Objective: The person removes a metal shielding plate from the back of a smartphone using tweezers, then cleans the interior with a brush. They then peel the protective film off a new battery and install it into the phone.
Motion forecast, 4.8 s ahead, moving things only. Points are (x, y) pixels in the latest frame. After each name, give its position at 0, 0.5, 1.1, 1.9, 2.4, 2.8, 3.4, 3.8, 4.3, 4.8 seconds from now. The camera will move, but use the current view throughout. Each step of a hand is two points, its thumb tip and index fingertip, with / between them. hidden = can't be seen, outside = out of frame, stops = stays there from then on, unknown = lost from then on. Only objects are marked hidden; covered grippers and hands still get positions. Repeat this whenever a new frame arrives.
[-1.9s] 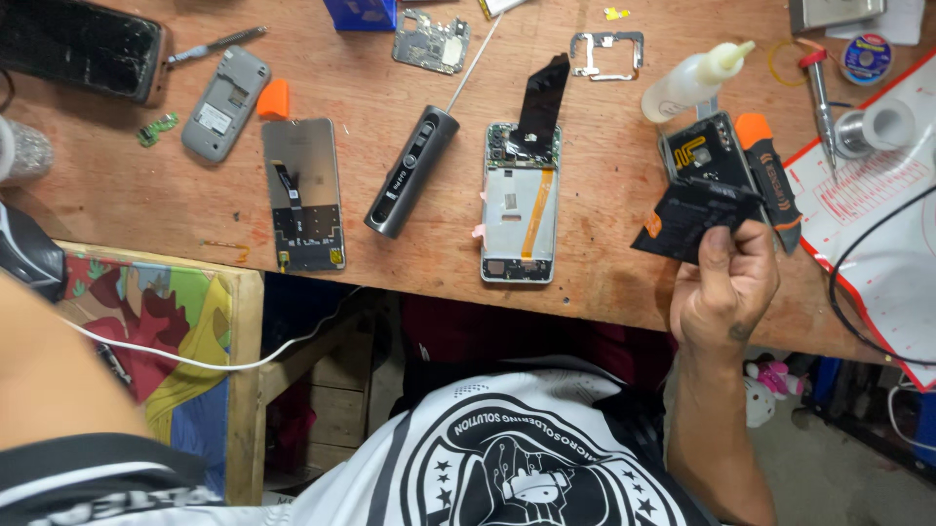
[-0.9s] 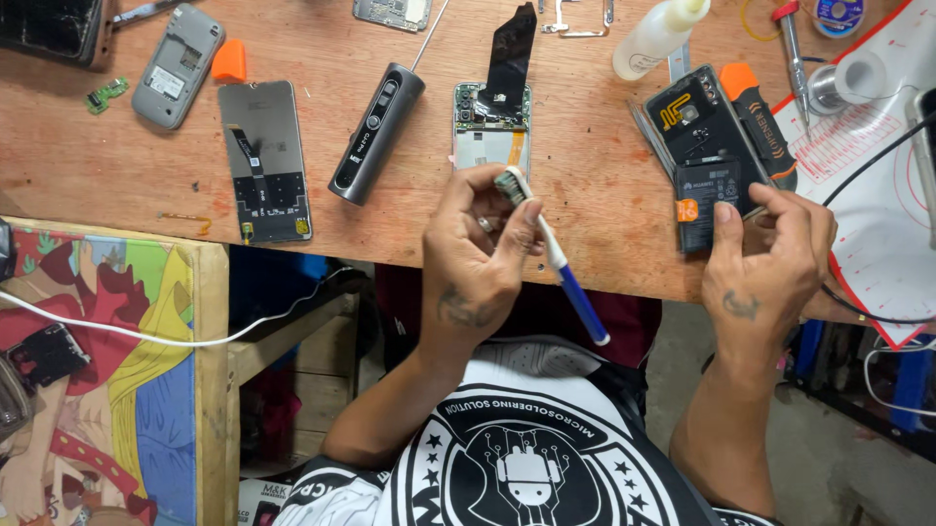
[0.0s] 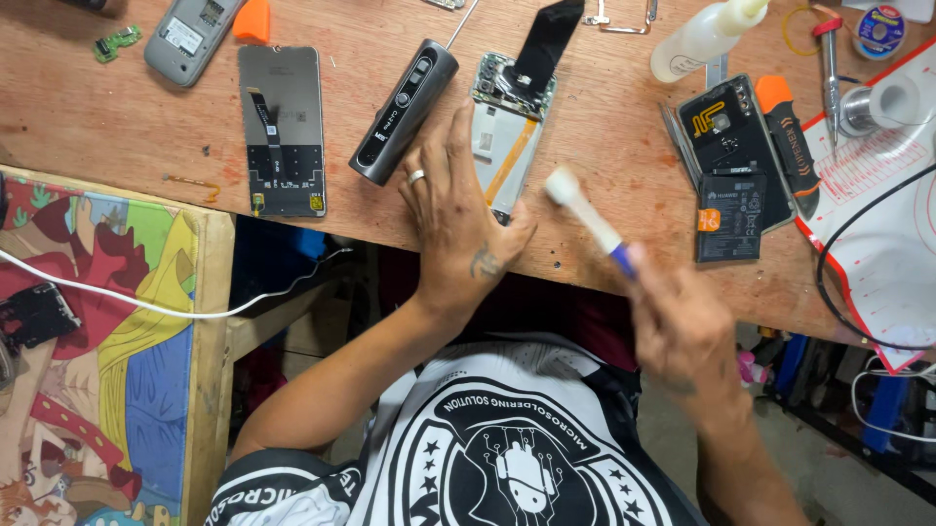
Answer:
blue and white toothbrush: (605, 237) (619, 285) (595, 296) (657, 204) (602, 224) (664, 188) (618, 156) (592, 187) (543, 187) (578, 243)
opened smartphone with orange flex cable: (505, 142) (489, 127) (497, 130) (471, 139) (457, 135) (428, 139) (395, 139) (376, 128) (373, 126) (401, 125)
grey cylindrical rotary tool: (404, 113) (398, 111) (403, 113) (448, 112) stops
left hand: (520, 207)/(462, 101) (505, 196)/(455, 101) (511, 194)/(448, 104) (485, 207)/(412, 115) (477, 205)/(398, 112) (455, 205)/(372, 119) (427, 205)/(334, 124) (414, 195)/(311, 127) (410, 192)/(305, 123) (430, 194)/(338, 118)
right hand: (638, 290)/(641, 247) (626, 343)/(642, 304) (613, 347)/(621, 311) (642, 259)/(653, 220) (611, 275)/(621, 232) (647, 249)/(658, 209) (615, 204)/(624, 165) (610, 230)/(611, 191) (551, 248)/(539, 209) (593, 291)/(589, 250)

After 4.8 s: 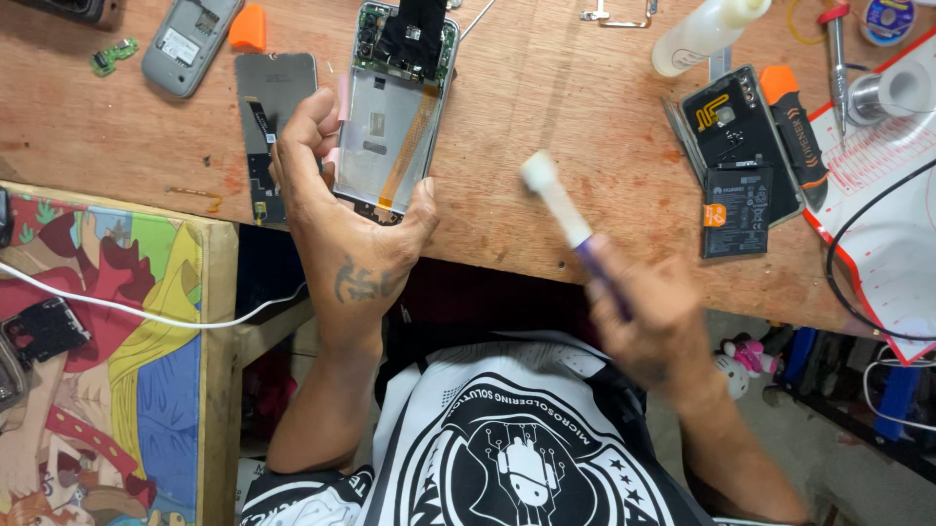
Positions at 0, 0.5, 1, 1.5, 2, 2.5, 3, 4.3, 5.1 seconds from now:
black phone battery with orange sticker: (736, 212) (736, 212) (736, 212) (736, 212) (736, 212) (736, 212) (763, 201) (633, 209) (615, 188)
blue and white toothbrush: (578, 234) (648, 136) (632, 187) (624, 284) (813, 41) (799, 48) stops
opened smartphone with orange flex cable: (393, 114) (438, 131) (418, 119) (537, 121) (539, 125) (541, 128) (540, 137) stops
left hand: (426, 185)/(330, 108) (464, 200)/(380, 111) (449, 187)/(358, 106) (560, 187)/(500, 90) (569, 184)/(508, 96) (568, 175)/(504, 98) (522, 149)/(494, 106) (607, 223)/(606, 213) unknown
right hand: (594, 283)/(589, 241) (644, 188)/(655, 149) (634, 238)/(643, 197) (647, 341)/(648, 292) (823, 77)/(829, 69) (756, 191)/(810, 175) (725, 221)/(811, 187) (668, 223)/(663, 224) (644, 186)/(663, 197)

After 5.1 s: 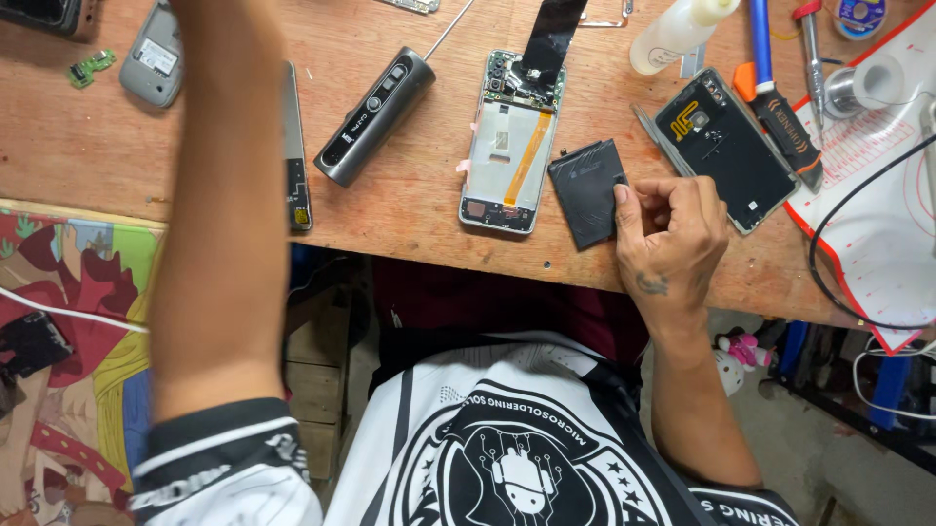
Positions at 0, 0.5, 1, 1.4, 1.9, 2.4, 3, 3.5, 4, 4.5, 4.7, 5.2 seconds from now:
black phone battery with orange sticker: (591, 193) (602, 201) (594, 197) (594, 197) (586, 189) (589, 190) (585, 189) (582, 179) (584, 182) (573, 187) (569, 190) (589, 203)
lime green precision screwdriver: hidden hidden hidden (694, 229) (619, 226) (628, 237) (617, 223) (601, 203) (597, 218) (593, 191) (589, 182) (621, 152)
right hand: (620, 188)/(640, 198) (609, 210)/(630, 196) (674, 194)/(671, 191) (656, 233)/(653, 210) (597, 227)/(603, 218) (606, 237)/(603, 223) (597, 227)/(595, 212) (578, 205)/(577, 194) (572, 216)/(574, 205) (566, 195)/(568, 186) (563, 191)/(566, 182) (588, 162)/(603, 150)

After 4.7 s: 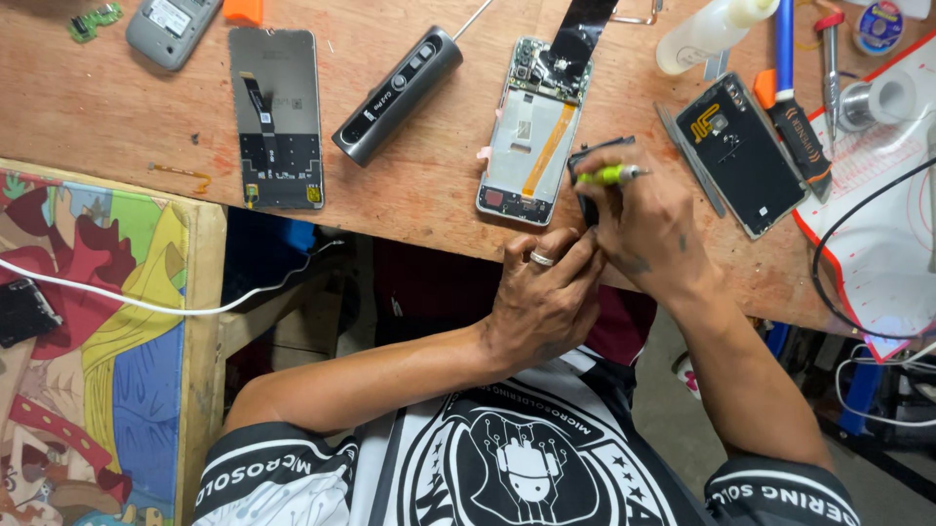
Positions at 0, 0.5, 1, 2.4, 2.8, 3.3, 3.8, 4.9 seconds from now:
black phone battery with orange sticker: (589, 181) (609, 196) (591, 203) (600, 179) (599, 177) (598, 175) (577, 191) (595, 168)
lime green precision screwdriver: (613, 174) (648, 146) (616, 175) (622, 223) (613, 203) (614, 208) (602, 153) (588, 181)
left hand: (590, 295)/(602, 243) (597, 292)/(616, 236) (625, 293)/(627, 233) (566, 300)/(575, 244) (565, 297)/(574, 245) (559, 302)/(573, 237) stops
right hand: (585, 181)/(590, 171) (613, 153)/(630, 142) (591, 183)/(596, 167) (595, 223)/(605, 207) (582, 203)/(592, 194) (579, 208)/(589, 202) (575, 166)/(583, 157) (565, 190)/(574, 179)

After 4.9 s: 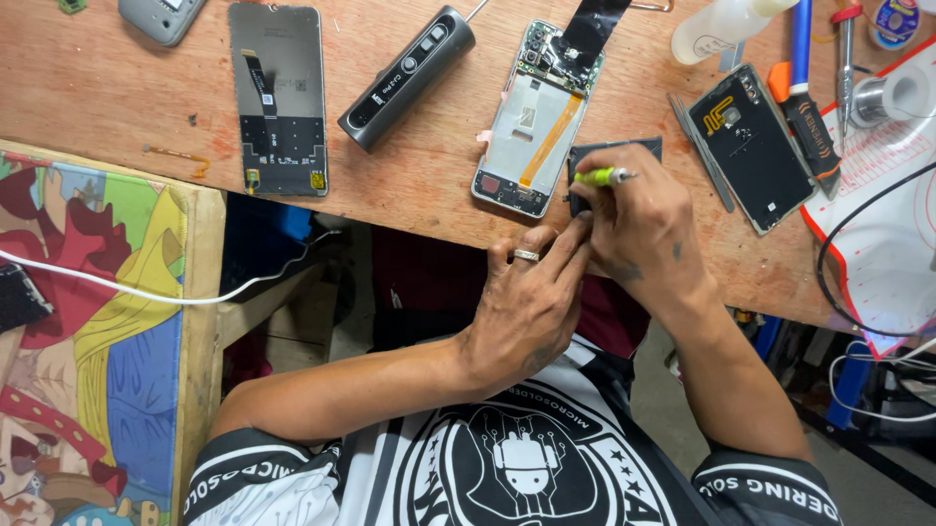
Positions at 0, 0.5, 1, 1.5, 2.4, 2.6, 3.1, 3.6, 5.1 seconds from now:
lime green precision screwdriver: (604, 175) (707, 185) (681, 197) (685, 131) (695, 151) (690, 151) (693, 176) (693, 160) (703, 158)
left hand: (568, 295)/(583, 233) (589, 279)/(606, 212) (610, 277)/(625, 211) (611, 278)/(626, 217) (618, 269)/(632, 202) stops
right hand: (579, 184)/(589, 173) (651, 184)/(669, 171) (642, 196)/(654, 188) (644, 137)/(666, 135) (647, 157)/(670, 153) (647, 156)/(669, 156) (649, 175)/(666, 174) (644, 155)/(666, 157) (657, 163)/(679, 160)

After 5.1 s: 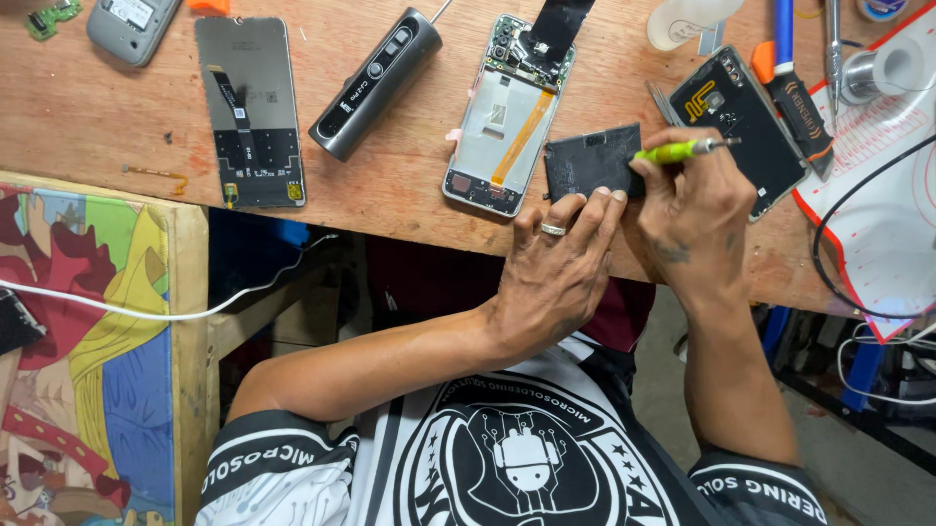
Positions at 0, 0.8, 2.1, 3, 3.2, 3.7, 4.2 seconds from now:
black phone battery with orange sticker: (592, 164) (590, 169) (591, 163) (597, 171) (622, 175) (632, 177) (653, 224)
lime green precision screwdriver: (680, 150) (673, 118) (682, 182) (760, 162) (831, 67) (750, 27) (750, 27)
left hand: (602, 261)/(611, 194) (599, 261)/(612, 193) (597, 263)/(606, 199) (599, 251)/(621, 204) (620, 217)/(634, 145) (632, 171)/(634, 139) (616, 150)/(631, 141)
right hand: (636, 157)/(656, 153) (629, 126)/(651, 122) (640, 178)/(657, 174) (701, 169)/(709, 158) (797, 125)/(813, 105) (771, 53)/(792, 25) (678, 219)/(668, 204)

